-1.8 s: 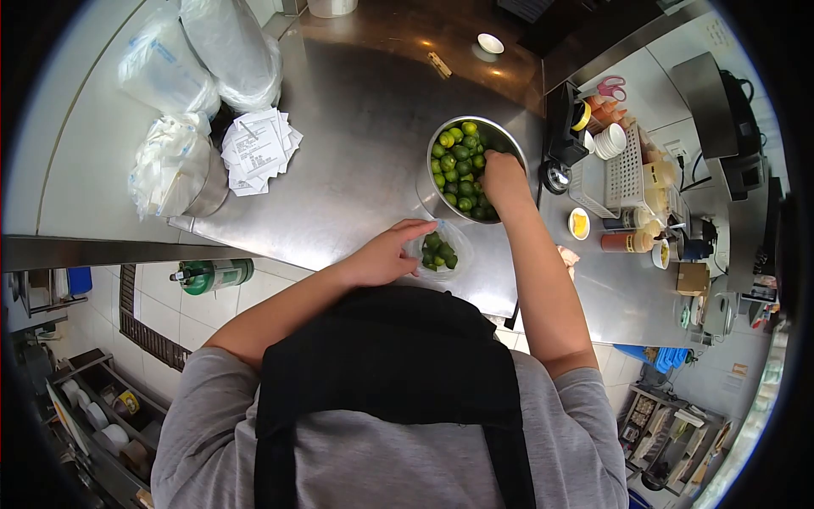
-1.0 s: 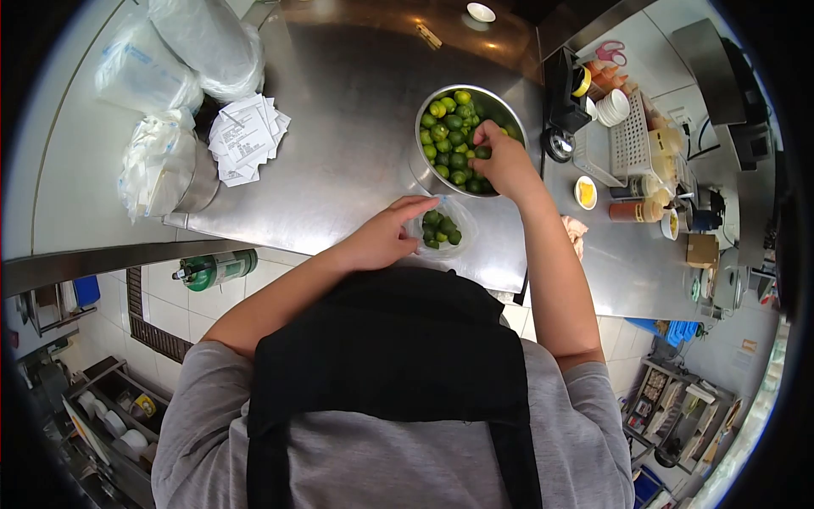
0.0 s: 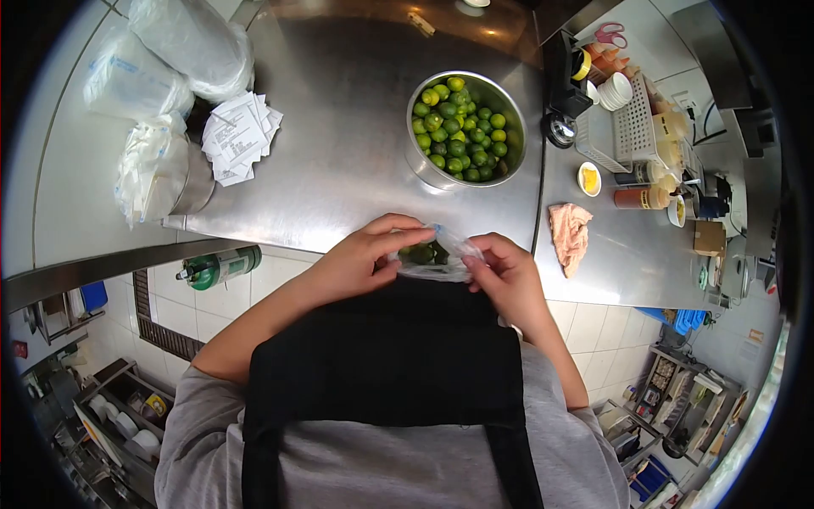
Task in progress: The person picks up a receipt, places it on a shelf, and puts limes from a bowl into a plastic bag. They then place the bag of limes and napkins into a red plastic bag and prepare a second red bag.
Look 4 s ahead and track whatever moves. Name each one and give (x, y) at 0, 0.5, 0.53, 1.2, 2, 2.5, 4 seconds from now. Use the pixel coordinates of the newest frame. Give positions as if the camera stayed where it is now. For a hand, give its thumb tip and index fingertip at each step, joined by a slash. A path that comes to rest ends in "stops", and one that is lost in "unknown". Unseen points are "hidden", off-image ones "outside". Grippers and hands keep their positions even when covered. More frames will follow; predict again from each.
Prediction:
steel bowl of limes: (466, 130) (427, 92) (414, 81) (252, 3) stops
fuller clear bag of limes: (430, 255) (375, 225) (367, 220) (328, 186) (583, 105) (650, 108) (563, 176)
left hand: (392, 259)/(431, 225) (343, 238)/(360, 195) (338, 234)/(351, 191) (302, 203)/(305, 155) (608, 84)/(600, 96) (664, 25)/(647, 49) (547, 179)/(544, 163)
right hand: (464, 257)/(465, 244) (459, 120)/(467, 95) (448, 109)/(457, 85) (345, 170)/(330, 144) unknown

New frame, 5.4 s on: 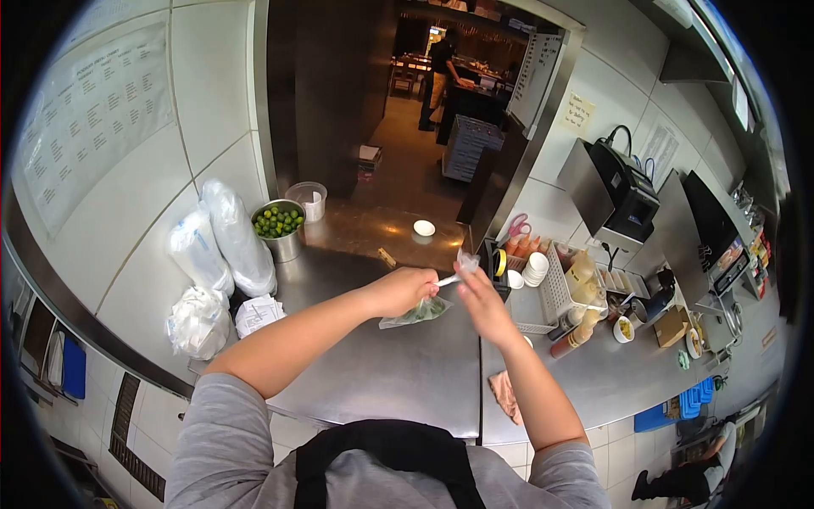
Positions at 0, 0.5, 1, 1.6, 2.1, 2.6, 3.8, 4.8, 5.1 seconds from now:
fuller clear bag of limes: (422, 307) (470, 300) (421, 355) (412, 361) (422, 340) (425, 319) (414, 368) (423, 387) (421, 390)
left hand: (433, 285)/(429, 289) (460, 283)/(459, 283) (429, 332)/(426, 323) (418, 319)/(412, 314) (416, 301)/(425, 296) (417, 286)/(428, 274) (432, 338)/(436, 334) (438, 355)/(442, 351) (437, 359)/(440, 357)
right hand: (464, 286)/(456, 272) (435, 298)/(432, 298) (436, 321)/(434, 318) (412, 353)/(424, 334) (443, 327)/(449, 290) (446, 318)/(445, 293) (421, 353)/(423, 349) (426, 372)/(429, 364) (423, 372)/(427, 369)

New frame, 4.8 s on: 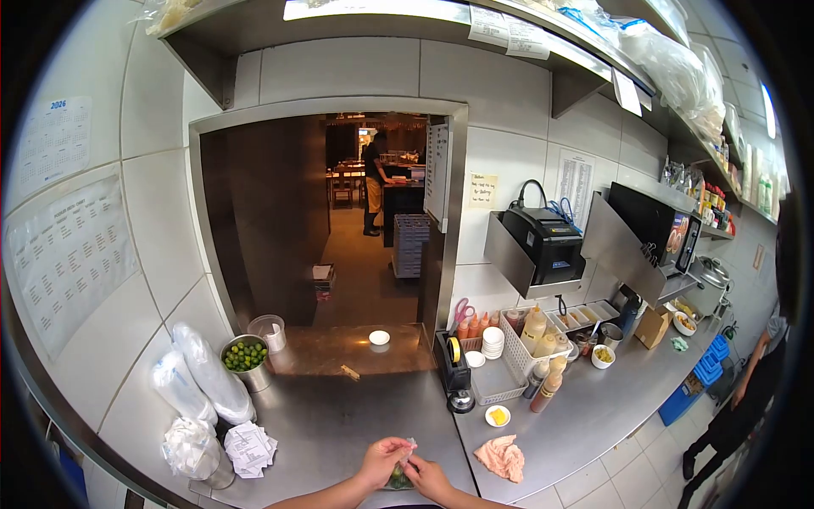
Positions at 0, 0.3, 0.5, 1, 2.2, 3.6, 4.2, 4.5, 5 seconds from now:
fuller clear bag of limes: (399, 475) (400, 479) (401, 480) (431, 447) (438, 445) stops
smaller clear bag for limes: hidden hidden hidden hidden hidden (320, 467) (280, 481) (283, 478) (280, 468)
left hand: (407, 445)/(410, 442) (408, 449)/(410, 447) (409, 451)/(411, 448) (217, 355)/(202, 335) (144, 319)/(139, 314) (310, 481)/(308, 488) (264, 495)/(272, 493) (265, 491)/(268, 491) (264, 481)/(261, 477)
right hand: (401, 462)/(402, 455) (400, 463)/(404, 460) (402, 464)/(406, 463) (440, 434)/(441, 440) (449, 436)/(462, 420) (328, 443)/(328, 443) (249, 357)/(239, 347) (242, 358)/(234, 352) (250, 326)/(246, 324)

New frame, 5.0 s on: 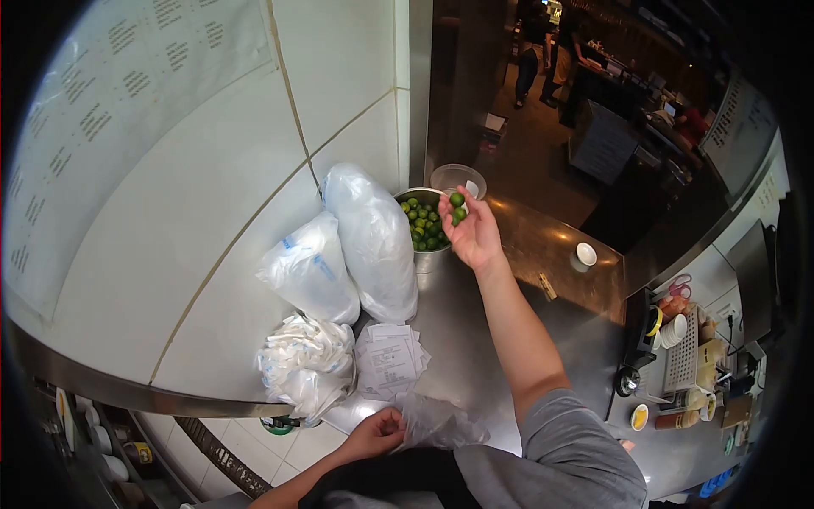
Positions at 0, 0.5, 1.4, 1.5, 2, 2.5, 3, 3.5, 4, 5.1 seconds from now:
smaller clear bag for limes: (435, 421) (440, 449) (557, 497) (562, 488) (586, 488) (560, 484) (555, 486) (559, 482) (579, 471) (565, 493)
second handful of limes: (458, 207) (458, 436) (555, 494) hidden hidden hidden hidden hidden hidden hidden
left hand: (405, 433)/(403, 427) (448, 410)/(447, 406) (568, 492)/(586, 480) (569, 486)/(586, 473) outside/(563, 507) (568, 482)/(557, 478) (580, 479)/(572, 471) (571, 481)/(565, 477) (598, 461)/(595, 457) (570, 479)/(585, 477)
right hand: (468, 194)/(459, 186) (468, 421)/(450, 413) (566, 481)/(555, 475) (566, 491)/(560, 478) (591, 493)/(602, 486) (576, 495)/(569, 484) (591, 484)/(595, 471) (588, 490)/(594, 479) (586, 479)/(586, 474) (574, 493)/(590, 474)

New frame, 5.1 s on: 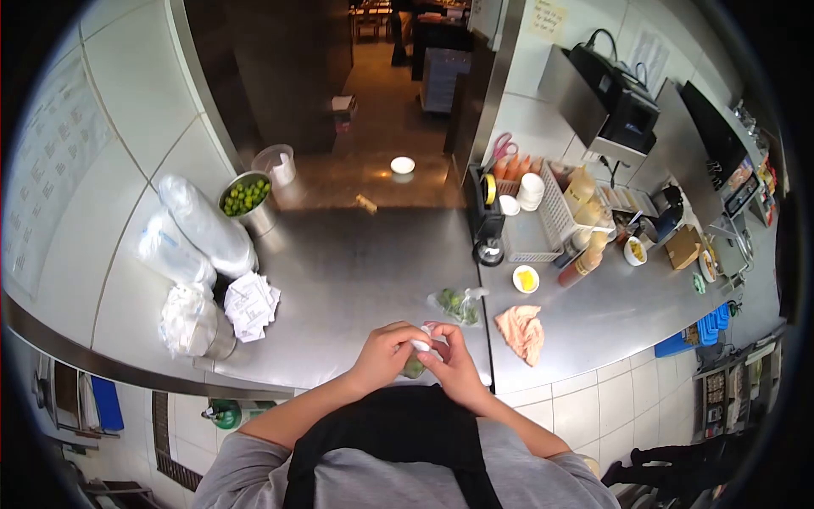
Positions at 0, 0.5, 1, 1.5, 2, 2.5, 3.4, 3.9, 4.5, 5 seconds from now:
smaller clear bag for limes: (416, 359) (407, 355) (427, 336) (488, 351) (458, 336) (475, 320) (346, 272) stops
wooden clothespin: (366, 204) (366, 204) (366, 204) (410, 258) (397, 310) (373, 304) stops
white wrapped napkin pack: hidden hidden hidden hidden hidden hidden hidden hidden (211, 353) (424, 330)
left hand: (408, 340)/(423, 333) (405, 337)/(420, 324) (400, 243)/(411, 224) (404, 253)/(403, 254) (408, 311)/(405, 289) (485, 327)/(496, 299) (193, 313)/(186, 315) (182, 331)/(180, 329) (217, 353)/(206, 344) (223, 343)/(219, 337)
right hand: (420, 354)/(427, 329) (404, 353)/(400, 342) (419, 338)/(419, 326) (487, 348)/(487, 339) (492, 333)/(501, 311) (520, 353)/(527, 333) (517, 363)/(520, 350) (288, 379)/(277, 354) (215, 352)/(216, 345) (423, 299)/(427, 293)

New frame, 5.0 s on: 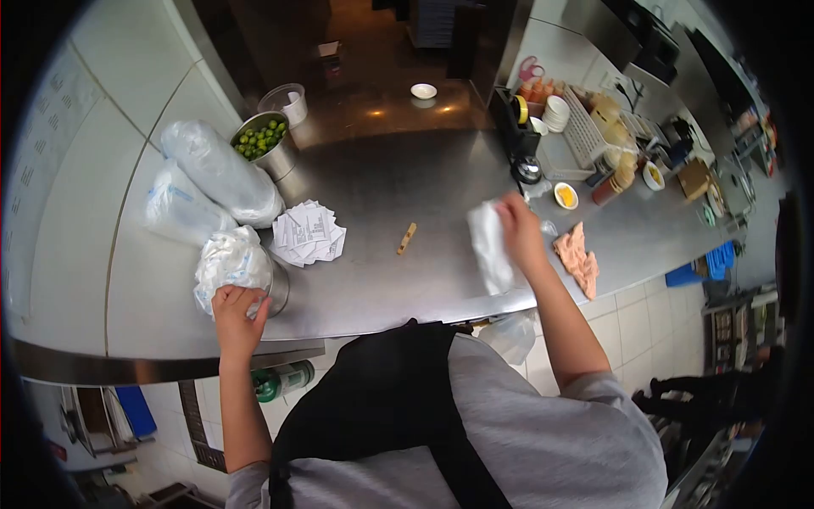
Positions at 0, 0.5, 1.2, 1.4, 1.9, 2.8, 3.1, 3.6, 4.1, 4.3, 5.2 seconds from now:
white wrapped napkin pack: (491, 247) (429, 225) (380, 237) stops
white wrapped napkin pack: hidden hidden (244, 290) (241, 266) (243, 251) (527, 223) (529, 234) stops
left hand: (267, 300)/(262, 294) (262, 295)/(258, 285) (242, 315)/(220, 301) (236, 315)/(220, 304) (243, 315)/(223, 290) (384, 296)/(378, 276) (432, 311)/(432, 291) (474, 365)/(486, 350) (477, 411)/(486, 395) (501, 403)/(510, 387) (587, 323)/(589, 320)
right hand: (493, 212)/(496, 205) (431, 224)/(436, 200) (237, 278)/(224, 273) (223, 265)/(216, 255) (217, 243)/(204, 225) (548, 206)/(557, 184) (547, 331)/(541, 330) (562, 272)/(556, 269) (554, 270)/(550, 267) (566, 279)/(565, 277) (600, 319)/(602, 319)

